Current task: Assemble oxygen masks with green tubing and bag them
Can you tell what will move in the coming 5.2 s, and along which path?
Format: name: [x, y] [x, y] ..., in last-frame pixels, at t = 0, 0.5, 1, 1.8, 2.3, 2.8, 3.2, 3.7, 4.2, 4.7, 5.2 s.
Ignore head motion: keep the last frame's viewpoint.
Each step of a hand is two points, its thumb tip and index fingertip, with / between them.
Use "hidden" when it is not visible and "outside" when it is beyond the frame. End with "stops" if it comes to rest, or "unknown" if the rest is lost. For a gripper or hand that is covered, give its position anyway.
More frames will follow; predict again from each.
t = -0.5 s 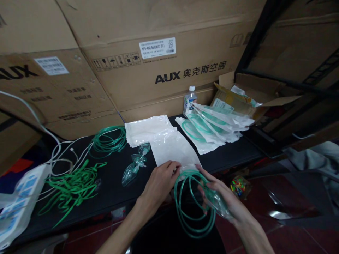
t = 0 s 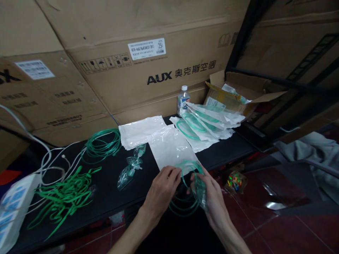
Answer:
oxygen mask with coiled green tubing: [189, 188] [185, 182] [184, 180] [182, 172] [185, 174] [185, 174] [180, 167] [179, 165] [176, 157] [174, 157] [169, 148]
white and clear packaging pouch: [172, 150] [168, 146] [168, 148] [160, 152] [158, 150] [164, 149] [167, 145] [168, 147] [170, 146] [171, 148] [165, 144]
left hand: [179, 175]/[183, 173] [177, 174]/[181, 170] [159, 168]/[159, 168] [164, 177]/[162, 189] [180, 162]/[182, 158] [183, 161]/[184, 159] [186, 165]/[188, 164] [181, 159]/[183, 158] [185, 163]/[188, 162] [169, 166]/[163, 158] [167, 172]/[170, 183]
right hand: [197, 172]/[194, 165] [190, 168]/[187, 166] [190, 168]/[189, 158] [190, 162]/[187, 161] [191, 163]/[189, 162] [189, 164]/[188, 163] [186, 161]/[183, 159] [183, 170]/[183, 156] [183, 166]/[189, 152] [183, 156]/[183, 148] [180, 147]/[179, 145]

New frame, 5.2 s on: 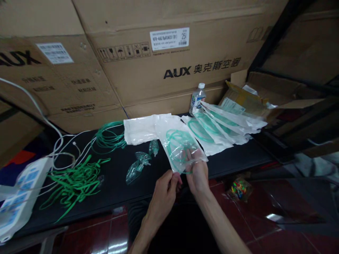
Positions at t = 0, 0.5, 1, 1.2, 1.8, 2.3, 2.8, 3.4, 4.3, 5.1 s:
oxygen mask with coiled green tubing: [181, 147] [176, 152] [176, 149] [175, 147] [185, 122] [183, 127] [240, 104] [243, 112] [239, 113] [239, 113]
white and clear packaging pouch: [180, 143] [175, 148] [175, 148] [175, 147] [187, 127] [190, 134] [239, 106] [246, 115] [242, 115] [242, 115]
clear green oxygen mask: [154, 147] [154, 147] [154, 147] [154, 147] [154, 147] [154, 147] [154, 147] [154, 147] [154, 147] [151, 156]
left hand: [178, 172]/[181, 184] [169, 155]/[176, 156] [174, 155]/[179, 160] [168, 150]/[175, 152] [171, 125]/[181, 125] [170, 124]/[181, 123] [216, 99]/[222, 104] [201, 132]/[198, 128] [172, 180]/[176, 193] [128, 172]/[125, 159]
right hand: [193, 148]/[192, 145] [189, 170]/[189, 159] [189, 157]/[188, 157] [189, 158]/[190, 158] [202, 147]/[198, 134] [208, 148]/[190, 137] [249, 121]/[240, 115] [246, 132]/[242, 127] [180, 163]/[176, 158] [153, 162]/[151, 150]

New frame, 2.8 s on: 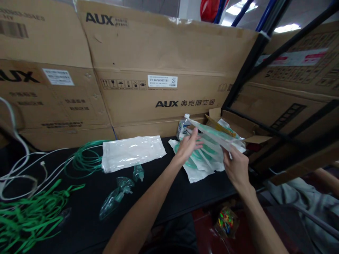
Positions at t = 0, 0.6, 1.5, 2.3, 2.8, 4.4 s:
oxygen mask with coiled green tubing: [216, 137] [219, 143] [217, 144] [217, 144] [217, 144] hidden
white and clear packaging pouch: [216, 138] [222, 146] [219, 146] [219, 146] [219, 146] hidden
clear green oxygen mask: [111, 203] [111, 203] [111, 203] [110, 197] [104, 198] [104, 198]
clear green oxygen mask: [138, 172] [138, 172] [138, 172] [134, 183] stops
left hand: [197, 132]/[202, 135] [186, 159]/[184, 154] [154, 213]/[158, 231] [104, 205]/[104, 187] unknown
right hand: [224, 153]/[217, 146] [223, 162]/[220, 156] [164, 192]/[161, 186] [136, 190]/[135, 177] [232, 174]/[230, 174] [205, 179]/[198, 168]

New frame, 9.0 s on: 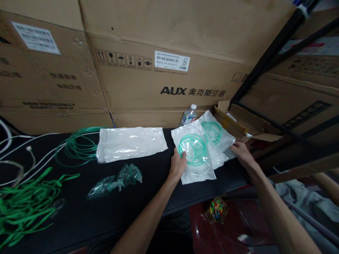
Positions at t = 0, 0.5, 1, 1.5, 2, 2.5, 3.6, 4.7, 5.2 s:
clear green oxygen mask: [102, 188] [102, 188] [102, 188] [102, 188] [102, 188] [102, 188] [111, 193] stops
clear green oxygen mask: [123, 176] [123, 176] [123, 176] [123, 176] [123, 176] [123, 176] [127, 188] [130, 184] [130, 184]
clear green oxygen mask: [135, 174] [135, 174] [135, 174] [135, 174] [135, 174] [135, 174] [152, 176] [155, 179] [189, 167]
left hand: [185, 152]/[182, 148] [182, 152]/[174, 145] [184, 150]/[172, 145] [188, 153]/[184, 144] [184, 142]/[184, 136] [175, 169]/[184, 163] [110, 194]/[108, 181] [62, 194]/[68, 180] [132, 206]/[142, 195]
right hand: [227, 138]/[227, 138] [219, 139]/[222, 146] [221, 145]/[223, 149] [220, 178]/[216, 182] [189, 172]/[190, 181] [183, 187]/[186, 200] [151, 177]/[153, 175] [155, 177]/[151, 180] [192, 159]/[188, 156]

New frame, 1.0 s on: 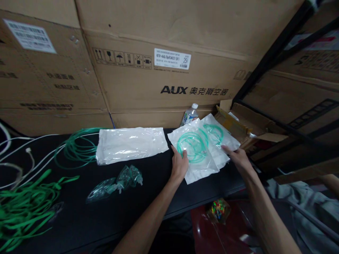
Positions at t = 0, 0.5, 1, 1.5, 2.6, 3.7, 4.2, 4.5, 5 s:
clear green oxygen mask: [102, 190] [102, 190] [102, 190] [102, 190] [111, 196] stops
clear green oxygen mask: [123, 178] [123, 178] [123, 178] [123, 178] [127, 190] [130, 186] stops
clear green oxygen mask: [136, 176] [136, 176] [136, 176] [136, 176] [152, 178] [155, 181] [190, 168] [181, 171] [165, 181]
small metal nose clip: hidden hidden hidden hidden hidden hidden [135, 209] [139, 206] [142, 212]
left hand: [184, 151]/[172, 145] [189, 153]/[185, 144] [185, 143]/[184, 136] [176, 171]/[185, 165] [109, 197]/[107, 184] [59, 199]/[66, 183] [132, 210]/[142, 198] [138, 206]/[146, 199] [145, 215]/[149, 206]
right hand: [223, 144]/[224, 149] [222, 180]/[218, 184] [190, 173]/[191, 183] [185, 190]/[187, 202] [151, 179]/[153, 177] [155, 180]/[152, 182] [193, 160]/[189, 157] [182, 165]/[179, 161] [162, 184]/[163, 177]

